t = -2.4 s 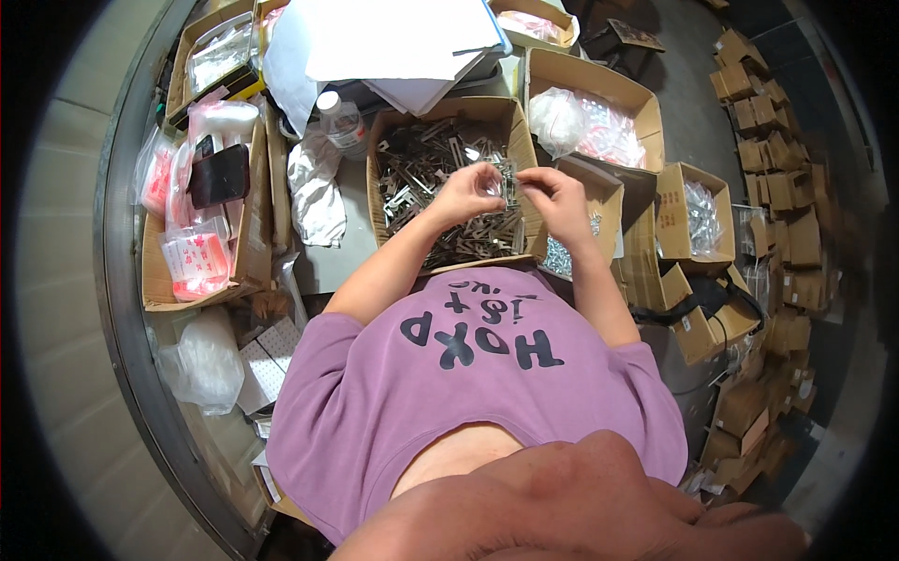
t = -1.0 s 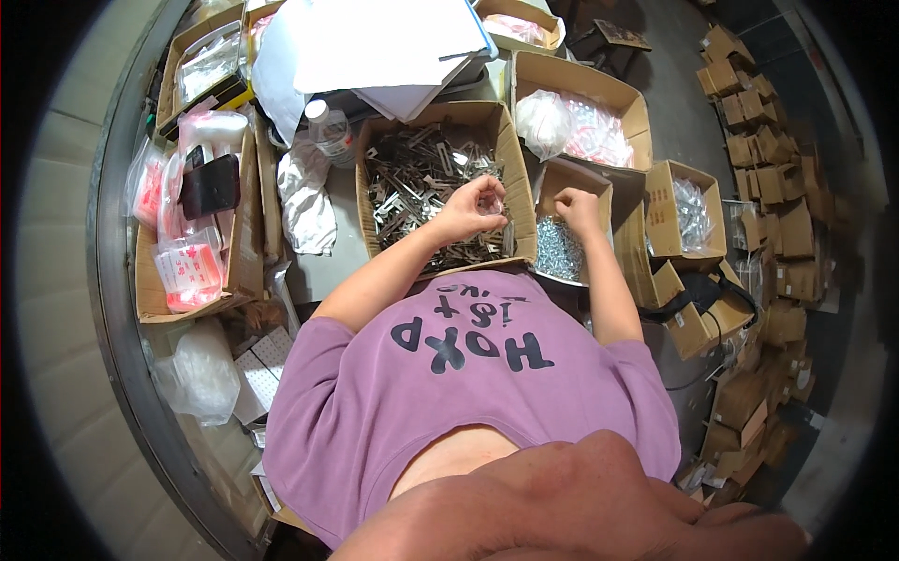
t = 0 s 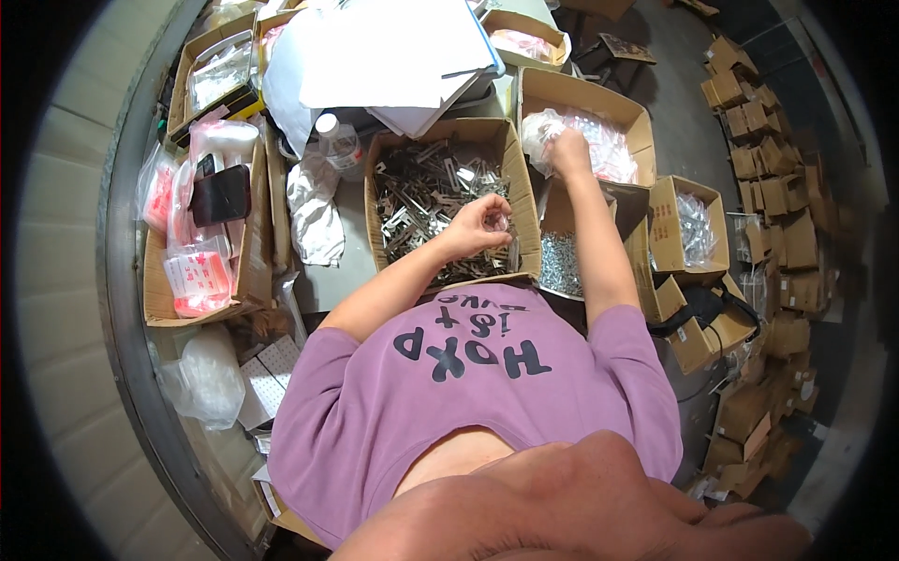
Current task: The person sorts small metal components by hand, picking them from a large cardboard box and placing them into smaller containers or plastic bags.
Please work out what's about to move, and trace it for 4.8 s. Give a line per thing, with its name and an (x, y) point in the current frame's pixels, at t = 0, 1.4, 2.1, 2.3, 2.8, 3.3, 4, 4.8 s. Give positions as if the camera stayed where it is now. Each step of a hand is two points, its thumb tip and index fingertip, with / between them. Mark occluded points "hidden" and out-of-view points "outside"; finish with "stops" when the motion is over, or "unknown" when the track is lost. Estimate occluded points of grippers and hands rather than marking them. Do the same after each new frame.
small clear zip bag: (496, 222) (505, 218) (522, 232) (533, 234) (562, 234) (719, 213) hidden hidden
left hand: (508, 241)/(509, 216) (504, 246)/(510, 211) (513, 223)/(514, 223) (522, 223)/(522, 226) (552, 216)/(550, 219) (591, 522)/(614, 504) outside unknown
right hand: (549, 142)/(553, 138) (506, 254)/(507, 238) (537, 231)/(539, 225) (551, 237)/(552, 232) (585, 238)/(585, 233) (719, 225)/(715, 233) (605, 161)/(600, 158) (631, 156)/(636, 145)

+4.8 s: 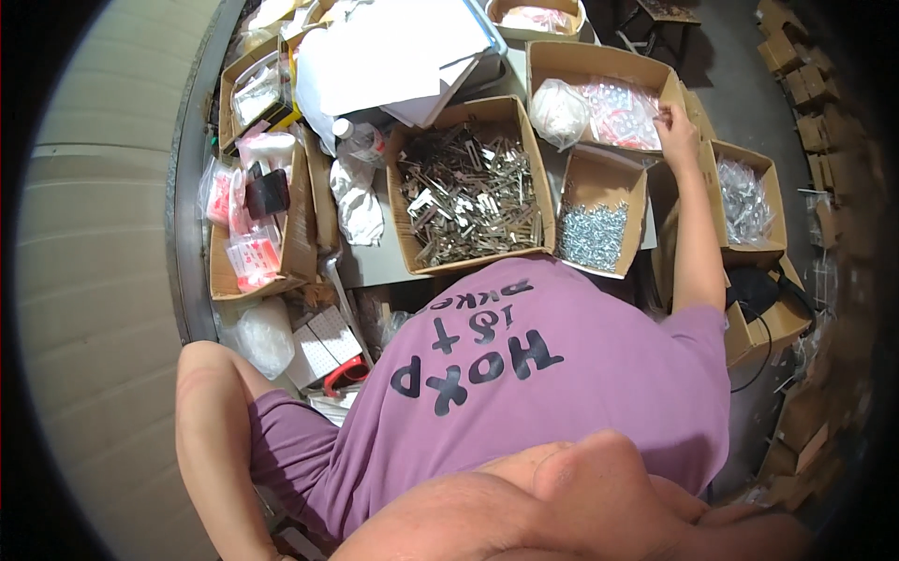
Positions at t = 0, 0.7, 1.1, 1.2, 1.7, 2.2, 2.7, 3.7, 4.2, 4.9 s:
small clear zip bag: (646, 123) (456, 258) (454, 225) (466, 218) (473, 230) (434, 224) (458, 217) (499, 223) (520, 214) (515, 216)
slotted metal bracket: hidden hidden hidden hidden hidden (450, 182) (471, 224) hidden hidden hidden
left hand: outside (456, 250)/(466, 239) (451, 230)/(442, 229) (457, 228)/(451, 225) (477, 241)/(479, 213) (453, 235)/(436, 211) (472, 230)/(463, 201) (511, 239)/(512, 207) (528, 233)/(530, 201) (524, 232)/(526, 200)
right hand: (657, 120)/(661, 107) (466, 250)/(474, 245) (491, 235)/(497, 229) (491, 232)/(496, 224) (488, 259)/(481, 241) (452, 187)/(457, 182) (494, 226)/(494, 221) (587, 187)/(589, 178) (536, 203)/(534, 192) (566, 110)/(569, 104)

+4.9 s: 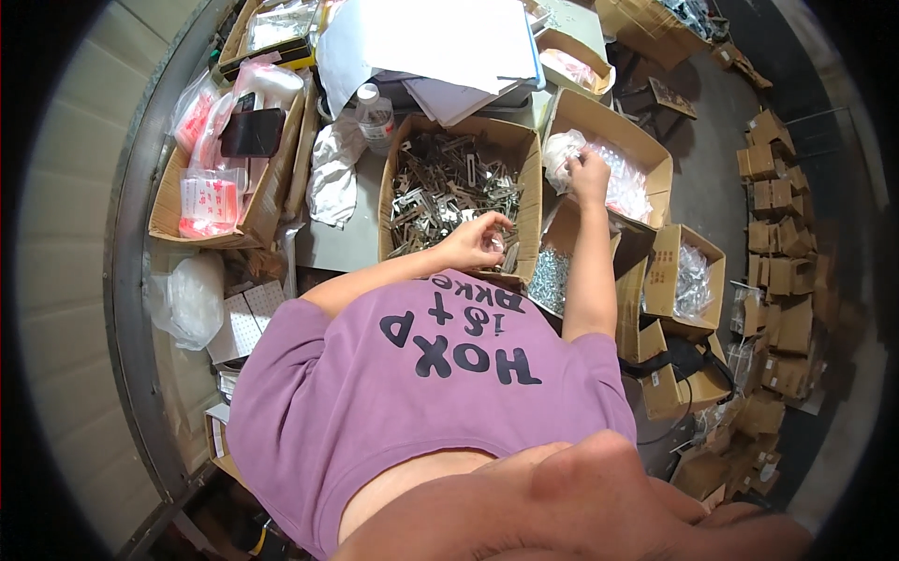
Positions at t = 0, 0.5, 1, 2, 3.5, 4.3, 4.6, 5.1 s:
small clear zip bag: (496, 241) (505, 235) (513, 237) (572, 255) hidden hidden hidden hidden
small clear zip bag: hidden hidden hidden hidden (598, 193) (544, 207) (511, 221) (464, 200)
left hand: (501, 259)/(511, 229) (512, 255)/(521, 221) (509, 241)/(513, 226) (502, 231)/(499, 230) (485, 244)/(484, 234) (510, 239)/(525, 207) (502, 215)/(504, 207) (457, 186)/(460, 186)
right hand: (569, 160)/(573, 156) (531, 218)/(528, 208) (522, 246)/(528, 242) (587, 265)/(590, 269) (594, 200)/(599, 198) (566, 217)/(564, 220) (518, 235)/(521, 218) (498, 243)/(501, 225)

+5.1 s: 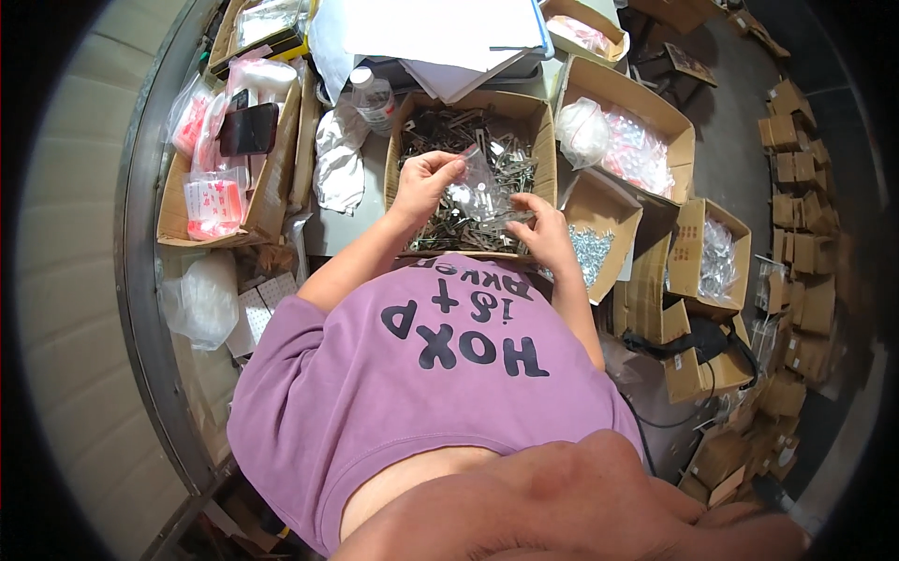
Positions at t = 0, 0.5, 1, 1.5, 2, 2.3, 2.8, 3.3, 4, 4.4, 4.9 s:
small clear zip bag: (472, 180) (487, 213) (463, 210) (441, 208) (452, 203) (462, 203) (474, 208) (480, 218) (486, 221) (499, 217) (494, 217)
small clear zip bag: (492, 213) (498, 208) (504, 202) (511, 196) stops
slotted metal bracket: hidden hidden hidden hidden (486, 177) (494, 149) (494, 187) hidden hidden hidden hidden
left hand: (464, 165)/(467, 165) (487, 212)/(482, 205) (461, 225)/(469, 200) (454, 224)/(448, 193) (465, 222)/(459, 191) (476, 223)/(469, 191) (491, 231)/(491, 200) (494, 243)/(502, 208) (499, 244)/(504, 214) (508, 241)/(514, 208) (508, 241)/(513, 210)
right hand: (511, 222)/(514, 203) (505, 231)/(506, 210) (467, 244)/(461, 226) (506, 178)/(503, 175) (495, 181)/(489, 177) (500, 153)/(499, 135) (510, 183)/(517, 173) (575, 189)/(577, 186) (572, 202)/(573, 196) (544, 207)/(544, 200) (576, 133)/(579, 129)

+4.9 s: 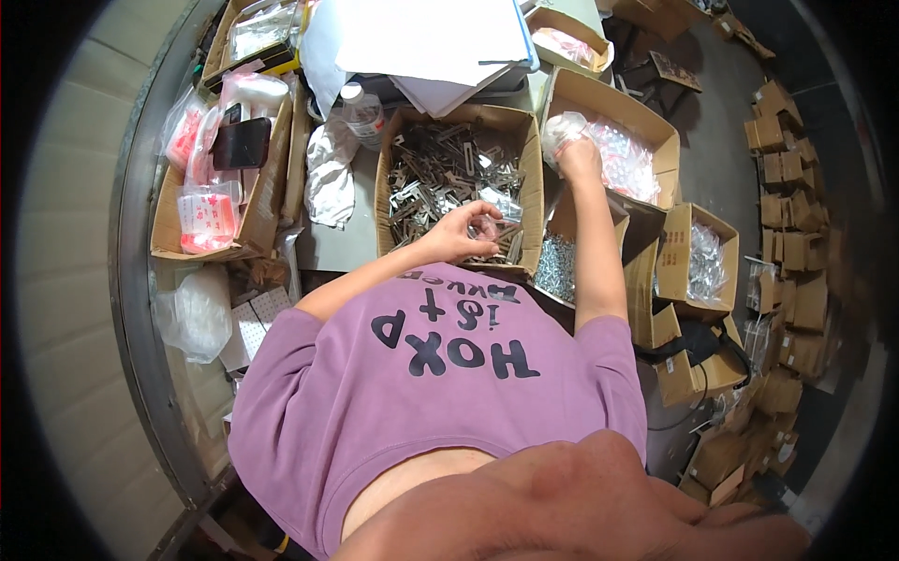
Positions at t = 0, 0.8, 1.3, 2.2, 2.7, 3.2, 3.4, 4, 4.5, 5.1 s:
small clear zip bag: (482, 229) (489, 228) (500, 226) (563, 230) hidden hidden hidden hidden hidden hidden
small clear zip bag: (500, 203) (500, 203) (500, 203) (500, 203) (499, 206) (497, 225) (500, 222) (476, 230) (449, 222) (435, 209)
left hand: (496, 252)/(500, 221) (501, 251)/(506, 217) (497, 236)/(502, 218) (495, 220)/(496, 213) (484, 230)/(492, 216) (486, 224)/(482, 222) (488, 226)/(481, 220) (472, 241)/(482, 208) (457, 230)/(454, 203) (453, 225)/(441, 195)
right hand: (561, 144)/(564, 140) (544, 200)/(540, 193) (512, 238)/(515, 231) (591, 241)/(597, 245) (633, 227)/(636, 233) (533, 216)/(538, 211) (529, 219)/(534, 213) (478, 264)/(476, 239) (472, 237)/(462, 223) (509, 180)/(508, 179)

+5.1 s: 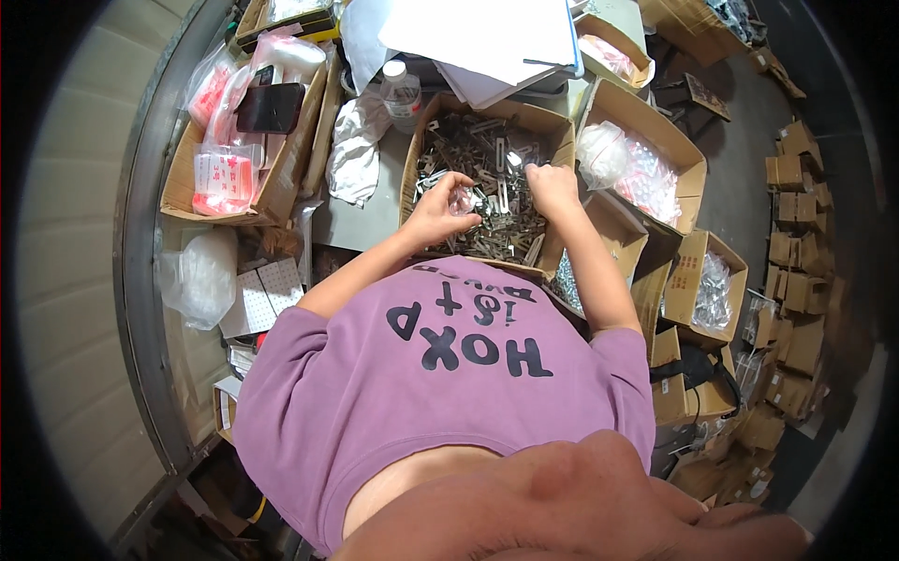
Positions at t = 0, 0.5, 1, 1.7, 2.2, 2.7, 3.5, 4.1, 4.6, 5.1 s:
small clear zip bag: (462, 201) (482, 195) (481, 196) (499, 226) (500, 230) (501, 234) (497, 225) (504, 238) (501, 230) (503, 226)
slotted metal bracket: (531, 167) (514, 196) (506, 205) (510, 219) (522, 227) (532, 234) hidden hidden hidden hidden
left hand: (478, 220)/(469, 188) (499, 210)/(493, 181) (492, 199)/(489, 183) (509, 251)/(524, 211) (506, 264)/(527, 211) (509, 264)/(511, 237) (509, 254)/(510, 228) (517, 261)/(527, 237) (510, 255)/(520, 225) (514, 255)/(514, 227)
right hand: (537, 182)/(536, 181) (521, 206)/(523, 198) (521, 207)/(522, 206) (516, 224)/(517, 208) (504, 262)/(497, 252) (553, 245)/(548, 230) (594, 250)/(590, 241) (528, 244)/(524, 226) (518, 252)/(517, 234) (588, 160)/(586, 156)

